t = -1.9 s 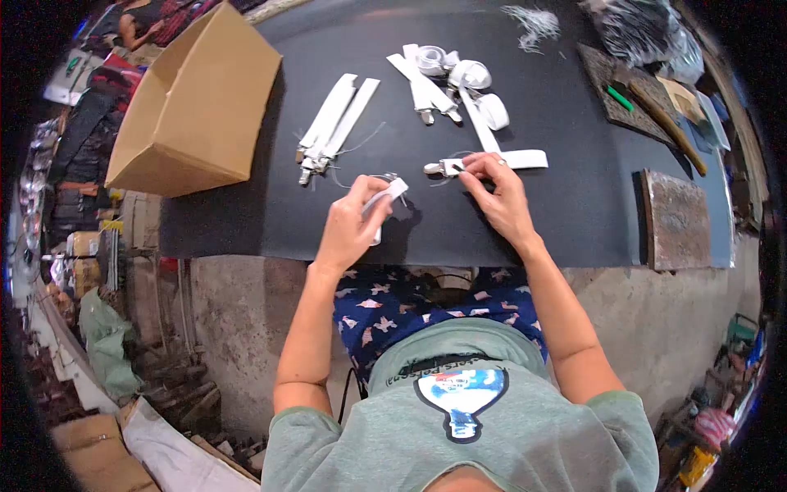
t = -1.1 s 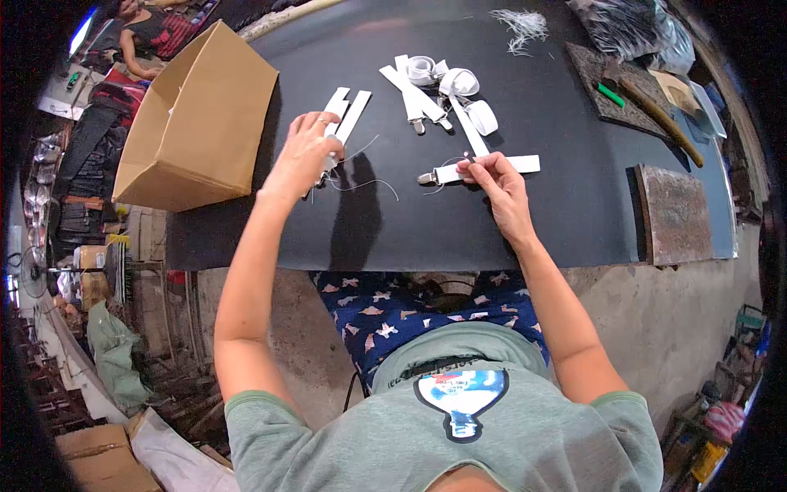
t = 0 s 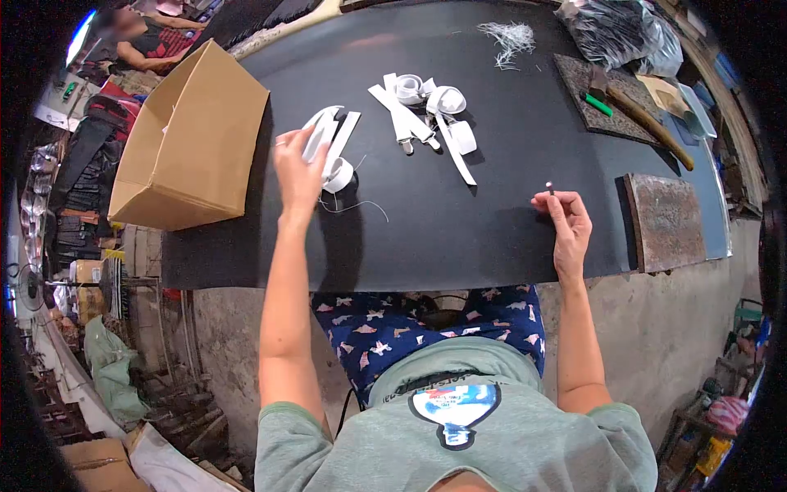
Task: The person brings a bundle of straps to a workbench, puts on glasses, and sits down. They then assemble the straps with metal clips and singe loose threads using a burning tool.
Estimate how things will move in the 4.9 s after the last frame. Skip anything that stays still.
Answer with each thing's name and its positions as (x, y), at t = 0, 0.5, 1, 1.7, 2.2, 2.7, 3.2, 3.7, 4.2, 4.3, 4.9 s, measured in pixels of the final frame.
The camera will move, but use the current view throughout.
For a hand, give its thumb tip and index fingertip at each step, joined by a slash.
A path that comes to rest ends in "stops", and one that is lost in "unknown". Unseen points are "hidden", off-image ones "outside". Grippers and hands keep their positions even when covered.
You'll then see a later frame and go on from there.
thin burning stick: (550, 189) (543, 190) (582, 187) (435, 193) (420, 209) (418, 210) (439, 184) (446, 163) (437, 175) (437, 176) (443, 162)
white strap with clip: (317, 127) (296, 133) stops
white strap with clip: (398, 112) (406, 119) (492, 73) (376, 171) (369, 182) (361, 182) (381, 162) (415, 162) (407, 164) (405, 164) (401, 166)
white strap with clip: (406, 116) (406, 116) (525, 136) (475, 203) (475, 203) (475, 203) (475, 203) (459, 198) (457, 199) (458, 199) (441, 202)
left hand: (324, 143)/(310, 125) (421, 126)/(401, 120) (501, 106)/(478, 106) (401, 185)/(395, 182) (393, 191)/(387, 185) (382, 189)/(379, 185) (400, 191)/(390, 180) (429, 203)/(415, 191) (424, 202)/(413, 197) (423, 201)/(413, 197) (418, 206)/(413, 200)
right hand: (554, 198)/(549, 197) (544, 199)/(543, 197) (585, 197)/(578, 196) (440, 199)/(446, 203) (428, 217)/(441, 214) (428, 219)/(438, 215) (444, 189)/(444, 191) (452, 171)/(456, 168) (446, 182)/(452, 175) (445, 183)/(451, 175) (452, 170)/(454, 166)

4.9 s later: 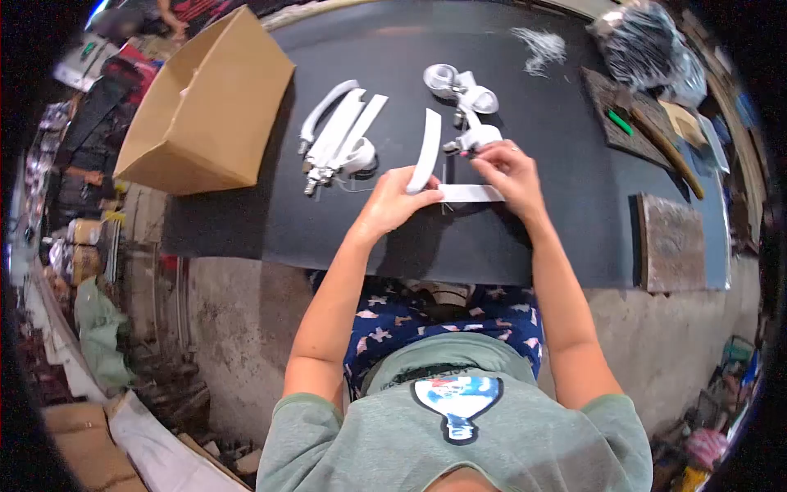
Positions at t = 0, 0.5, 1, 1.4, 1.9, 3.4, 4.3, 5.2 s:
thin burning stick: (469, 155) (530, 129) (534, 127) (544, 124) (552, 126) (461, 165) (462, 166) (563, 137)
white strap with clip: (427, 153) (276, 109) (307, 98) (342, 113) (342, 113) (342, 113) hidden hidden
white strap with clip: (465, 193) (337, 76) (348, 113) (349, 119) (349, 119) (349, 119) hidden hidden
curled white strap with clip: (482, 137) (482, 137) (482, 137) (505, 133) (485, 167) (441, 210) (330, 125) (338, 122)
long white strap with clip: (472, 121) (472, 121) (472, 121) (472, 121) (472, 121) (472, 121) (472, 121) (479, 180)
curled white strap with clip: (480, 101) (480, 101) (480, 101) (480, 101) (480, 101) (480, 101) (480, 101) (496, 115)
left hand: (439, 195)/(434, 189) (305, 111)/(303, 108) (330, 122)/(307, 116) (492, 151)/(483, 124) (470, 178)/(466, 160) (423, 218)/(427, 201) (338, 136)/(323, 135) (485, 115)/(474, 104)
right hand: (476, 164)/(478, 161) (537, 139)/(528, 140) (539, 138)/(532, 138) (549, 136)/(539, 137) (554, 137)/(546, 138) (463, 173)/(467, 174) (466, 171)/(470, 173) (563, 145)/(554, 147)

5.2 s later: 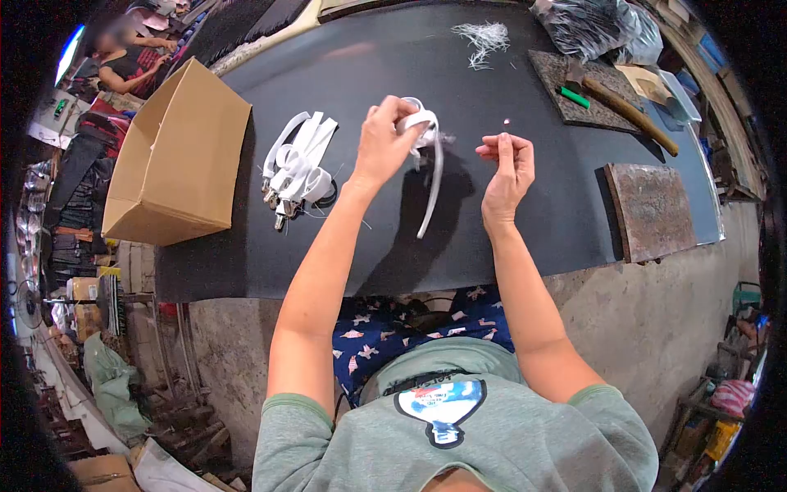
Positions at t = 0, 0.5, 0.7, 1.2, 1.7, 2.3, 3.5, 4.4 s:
thin burning stick: (505, 127) (450, 137) (425, 155) (433, 151) (416, 176) (411, 186) (401, 196) (400, 209)
long white strap with clip: (433, 187) (460, 155) stops
curled white strap with clip: (418, 124) (393, 174) (383, 185) (378, 205) (381, 201) (381, 204) (351, 234) (366, 232)
left hand: (424, 123)/(412, 115) (387, 170)/(374, 166) (377, 189)/(376, 177) (400, 224)/(386, 199) (391, 204)/(393, 192) (390, 205)/(392, 194) (370, 244)/(362, 229) (386, 237)/(384, 220)
right hand: (507, 134)/(499, 139) (457, 143)/(450, 148) (431, 158)/(430, 164) (439, 155)/(439, 161) (420, 179)/(425, 178) (419, 189)/(428, 187) (408, 201)/(414, 199) (409, 210)/(418, 206)

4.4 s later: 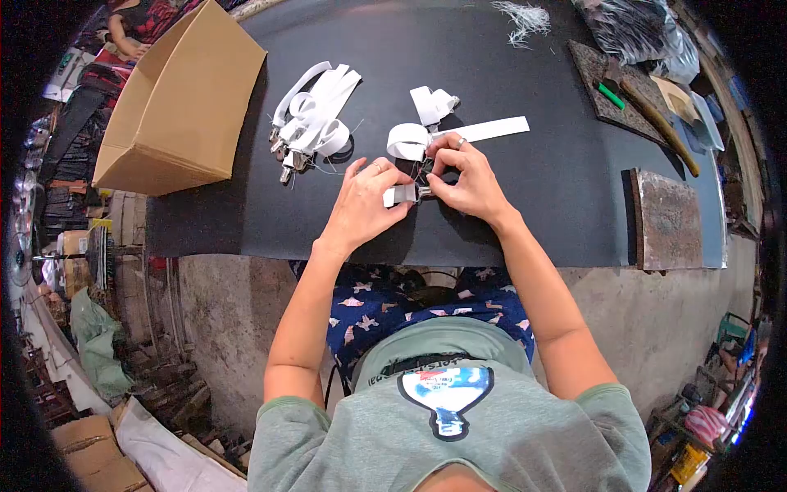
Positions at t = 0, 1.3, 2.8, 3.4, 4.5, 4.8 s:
thin burning stick: (424, 175) (453, 133) (418, 180) (416, 182) (432, 149) (443, 139)
curled white strap with clip: (401, 194) (377, 147) (366, 190) (365, 192) (261, 156) (282, 140)
curled white strap with clip: (408, 141) (409, 141) (384, 162) (384, 164) (280, 121) (298, 112)
left hand: (405, 202)/(405, 184) (399, 146)/(383, 119) (375, 140)/(389, 123) (378, 141)/(392, 124) (272, 118)/(285, 99) (294, 119)/(281, 93)
right hand: (434, 177)/(444, 174) (462, 132)/(459, 138) (427, 181)/(437, 178) (427, 183)/(436, 179) (440, 157)/(444, 160) (452, 147)/(456, 150)

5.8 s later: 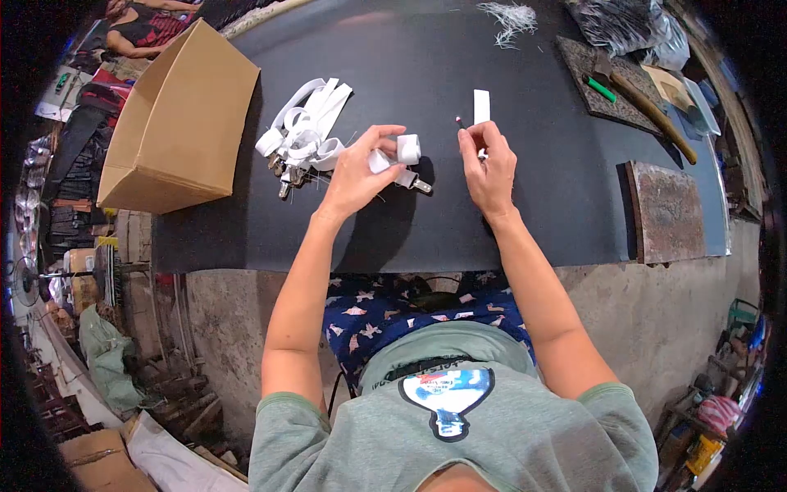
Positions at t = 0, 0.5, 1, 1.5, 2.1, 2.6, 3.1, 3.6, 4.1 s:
thin burning stick: (460, 123) (440, 134) (427, 173) (420, 181) (420, 172) (445, 138) (539, 102) (528, 99) (639, 260)
long white strap with clip: (482, 121) (476, 127) (476, 127) (476, 127) (476, 127) (476, 127) (476, 127) (476, 127) (517, 137)
curled white strap with clip: (393, 170) (414, 178) (391, 186) (388, 186) (368, 179) (271, 106) (272, 120) hidden hidden
curled white strap with clip: (408, 149) (436, 133) (436, 133) (436, 133) (436, 133) (436, 133) (443, 134) (338, 96) (306, 138)
left hand: (404, 169)/(401, 130) (418, 178)/(410, 126) (391, 184)/(393, 135) (389, 182)/(391, 131) (370, 174)/(371, 121) (292, 97)/(261, 79) (448, 137)/(451, 113) (355, 110)/(348, 87) (494, 163)/(501, 134)
right hand: (463, 132)/(469, 137) (441, 145)/(445, 144) (437, 176)/(442, 171) (433, 181)/(439, 176) (430, 176)/(438, 173) (453, 142)/(454, 149) (537, 114)/(523, 108) (532, 111)/(519, 105) (648, 266)/(646, 268)

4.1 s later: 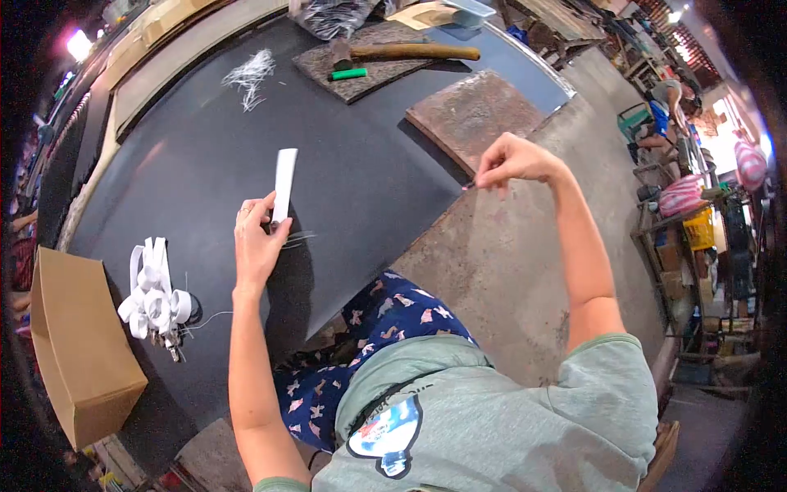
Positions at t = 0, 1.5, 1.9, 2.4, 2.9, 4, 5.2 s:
thin burning stick: (470, 186) (484, 169) (473, 173) (279, 204) (283, 215) (284, 227) (284, 219)
long white strap with clip: (283, 188) (313, 208) (312, 215) (319, 211) (317, 214) (317, 215) (311, 218)
left hand: (288, 220)/(276, 193) (266, 233)/(267, 231) (265, 236)/(266, 229) (269, 235)/(269, 229) (253, 241)/(251, 231) (269, 233)/(266, 233) (247, 235)/(246, 235)
right hand: (481, 183)/(483, 185) (488, 158)/(491, 160) (478, 162)/(485, 161) (286, 201)/(291, 206) (290, 213)/(294, 216) (288, 224)/(295, 226) (289, 220)/(295, 219)

